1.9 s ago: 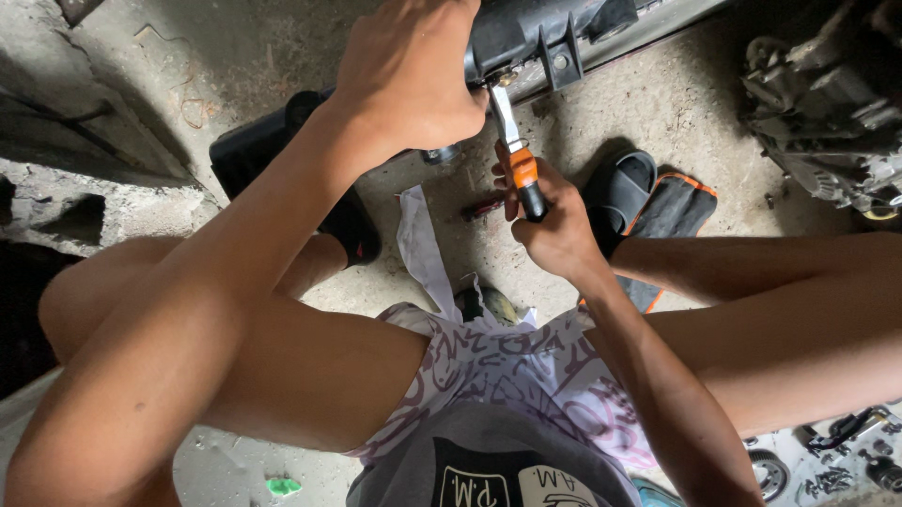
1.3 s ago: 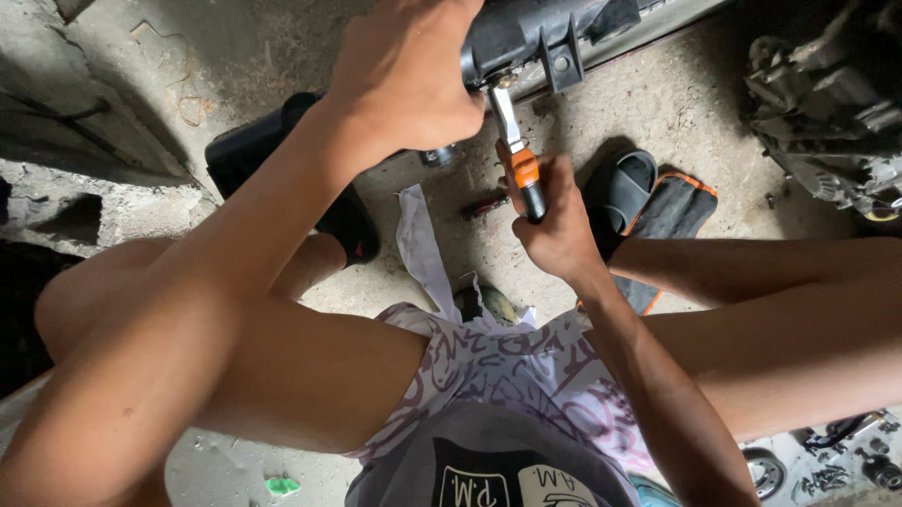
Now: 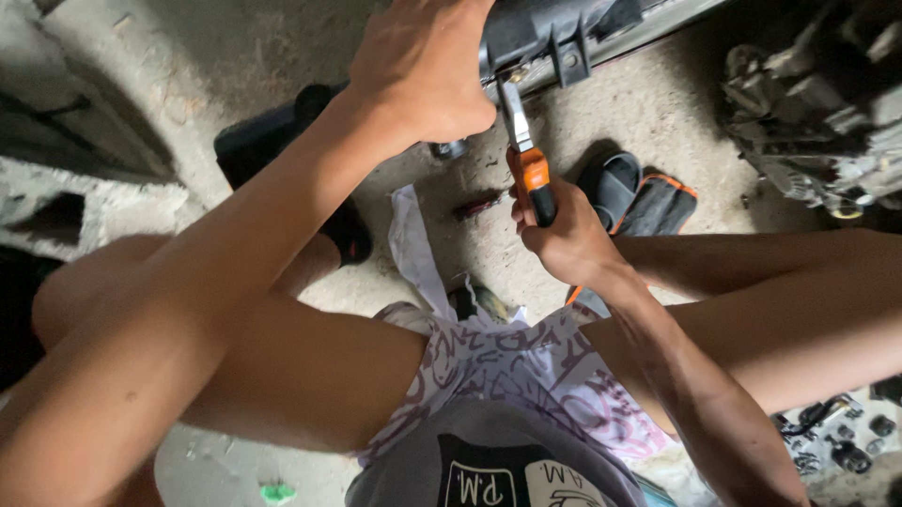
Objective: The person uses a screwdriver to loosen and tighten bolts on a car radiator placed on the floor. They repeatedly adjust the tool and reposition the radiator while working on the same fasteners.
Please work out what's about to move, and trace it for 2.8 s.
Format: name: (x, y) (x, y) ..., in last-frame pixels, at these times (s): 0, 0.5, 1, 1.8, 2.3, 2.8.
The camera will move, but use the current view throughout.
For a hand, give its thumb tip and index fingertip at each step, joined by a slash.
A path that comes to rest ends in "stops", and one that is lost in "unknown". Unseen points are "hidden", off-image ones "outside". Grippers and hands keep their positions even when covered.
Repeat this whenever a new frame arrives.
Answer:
left hand: (471, 93)/outside (498, 166)/outside (483, 156)/(484, 3) (483, 156)/(481, 4) (493, 158)/(484, 4) (491, 165)/(492, 20)
right hand: (531, 233)/(520, 207) (528, 236)/(525, 211) (518, 244)/(512, 201) (514, 221)/(506, 178) (515, 223)/(513, 170) (520, 221)/(514, 189)

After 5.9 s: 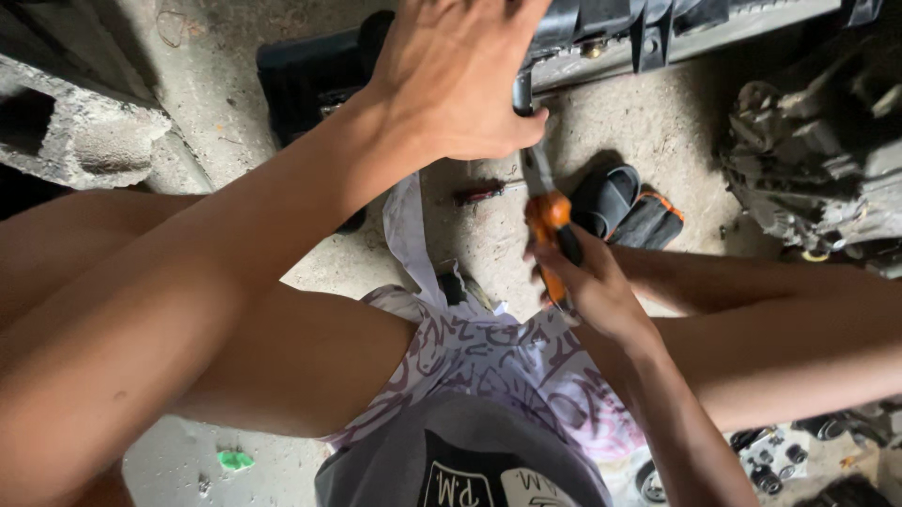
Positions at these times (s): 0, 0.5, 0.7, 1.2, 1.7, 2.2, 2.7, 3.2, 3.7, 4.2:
black-topped car radiator: hidden (595, 28) (597, 27) (603, 23) (595, 33) (612, 25) (611, 36) stops
orange-handled pliers: (547, 211) (704, 48) (669, 53) (698, 28) (669, 24) (732, 62) (538, 227) (550, 179) (554, 175) (547, 177)
right hand: (540, 248)/(533, 240) (731, 124)/(717, 66) (721, 93)/(695, 85) (756, 57)/(703, 56) (716, 18)/(670, 46) (754, 137)/(688, 125) (527, 280)/(515, 226) (523, 212)/(523, 189) (529, 202)/(527, 185) (515, 223)/(524, 196)

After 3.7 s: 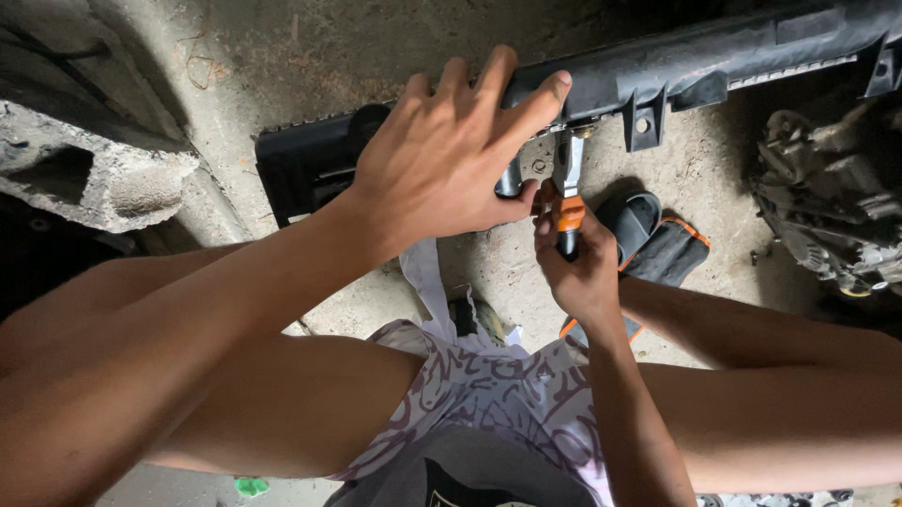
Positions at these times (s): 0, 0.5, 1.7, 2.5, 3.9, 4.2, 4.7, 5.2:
black-topped car radiator: (613, 85) (617, 82) (619, 77) (631, 71) (609, 91) (638, 83) (631, 113) (638, 107)
orange-handled pliers: (568, 206) (561, 207) (580, 210) (593, 254) (655, 131) (623, 270) (558, 280) (548, 303)
left hand: (526, 187)/(557, 75) (532, 193)/(530, 73) (534, 177)/(544, 69) (541, 166)/(532, 28) (539, 180)/(536, 58) (541, 188)/(553, 50) (519, 231)/(561, 138) (527, 232)/(568, 117)
right hand: (542, 231)/(540, 216) (528, 252)/(536, 227) (547, 252)/(550, 200) (585, 315)/(579, 279) (655, 181)/(623, 183) (631, 302)/(630, 288) (568, 310)/(579, 307) (553, 329)/(571, 317)

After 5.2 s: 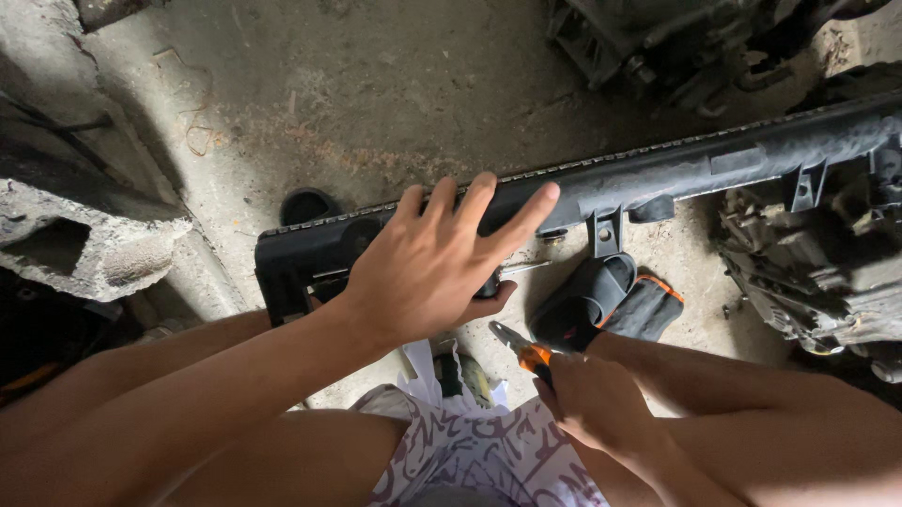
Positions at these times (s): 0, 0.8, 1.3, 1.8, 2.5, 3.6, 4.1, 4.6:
black-topped car radiator: (606, 189) (639, 157) (620, 148) (602, 134) (579, 144) (613, 150) (626, 149) (621, 147)
orange-handled pliers: (533, 356) (504, 365) (512, 359) (530, 339) (517, 349) (534, 353) (548, 350) (554, 347)
left hand: (509, 296)/(543, 198) (475, 240)/(479, 185) (482, 183)/(461, 173) (414, 197)/(440, 119) (385, 204)/(391, 135) (416, 213)/(407, 142) (430, 207)/(420, 140) (438, 202)/(426, 144)
right hand: (537, 384)/(556, 371) (508, 392)/(525, 377) (518, 396)/(529, 374) (532, 369)/(541, 339) (521, 387)/(540, 360) (539, 398)/(549, 353) (552, 395)/(564, 348) (558, 394)/(572, 354)

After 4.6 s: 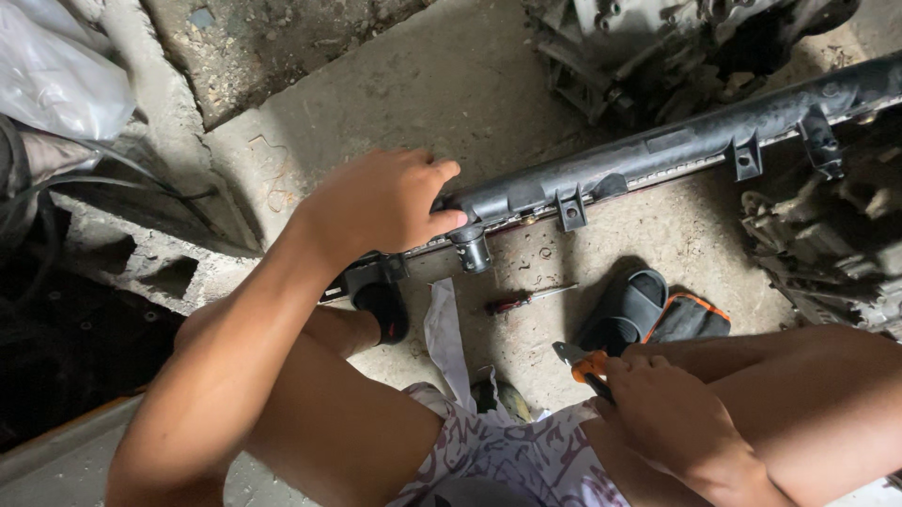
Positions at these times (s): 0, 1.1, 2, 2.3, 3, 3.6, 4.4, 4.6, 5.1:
orange-handled pliers: (588, 365) (590, 365) (592, 367) (594, 366) (591, 363) (555, 361) (567, 355) (570, 356) (573, 360)
left hand: (456, 222)/(446, 177) (525, 193)/(467, 194) (468, 167)/(442, 167) (463, 167)/(438, 166) (446, 173)/(433, 170) (499, 315)/(509, 294) (453, 258)/(443, 252) (450, 255)/(443, 250) (464, 249)/(477, 247)
right hand: (595, 411)/(608, 372) (595, 408)/(608, 375) (601, 402)/(615, 372) (604, 401)/(617, 374) (598, 395)/(599, 361) (559, 391)/(577, 371) (575, 383)/(588, 357) stops

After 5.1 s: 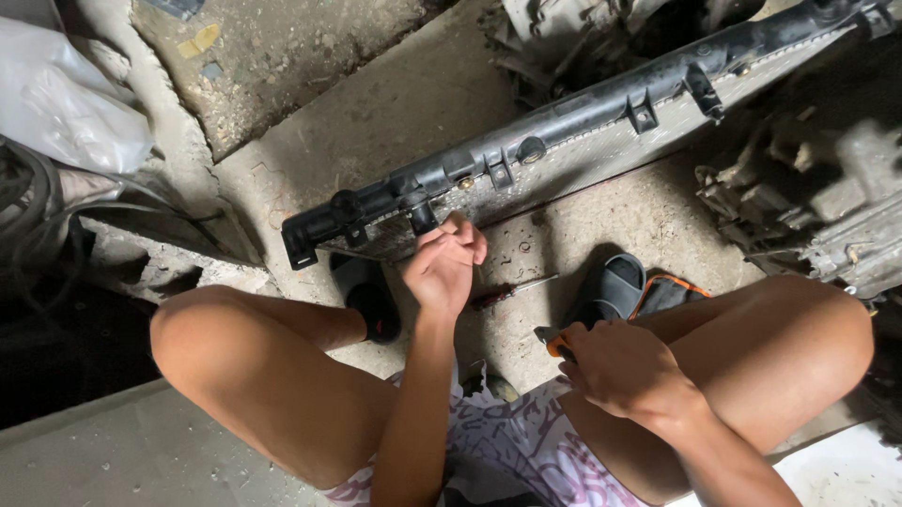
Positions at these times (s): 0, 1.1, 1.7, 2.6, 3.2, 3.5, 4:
black-topped car radiator: (561, 144) (571, 144) (552, 146) (526, 155) (557, 143) (558, 131) (555, 118)
orange-handled pliers: (557, 344) (556, 346) (542, 346) (524, 341) (559, 349) (565, 354) (563, 357)
left hand: (441, 241)/(453, 239) (474, 238)/(452, 240) (448, 231)/(419, 235) (436, 262)/(401, 213) (566, 225)/(527, 152) (577, 216)/(525, 140) (584, 198)/(509, 129)
right hand: (563, 370)/(576, 344) (564, 375)/(577, 348) (550, 375)/(562, 350) (530, 362)/(543, 350) (566, 377)/(589, 358) (571, 384)/(592, 362) (572, 386)/(585, 362)

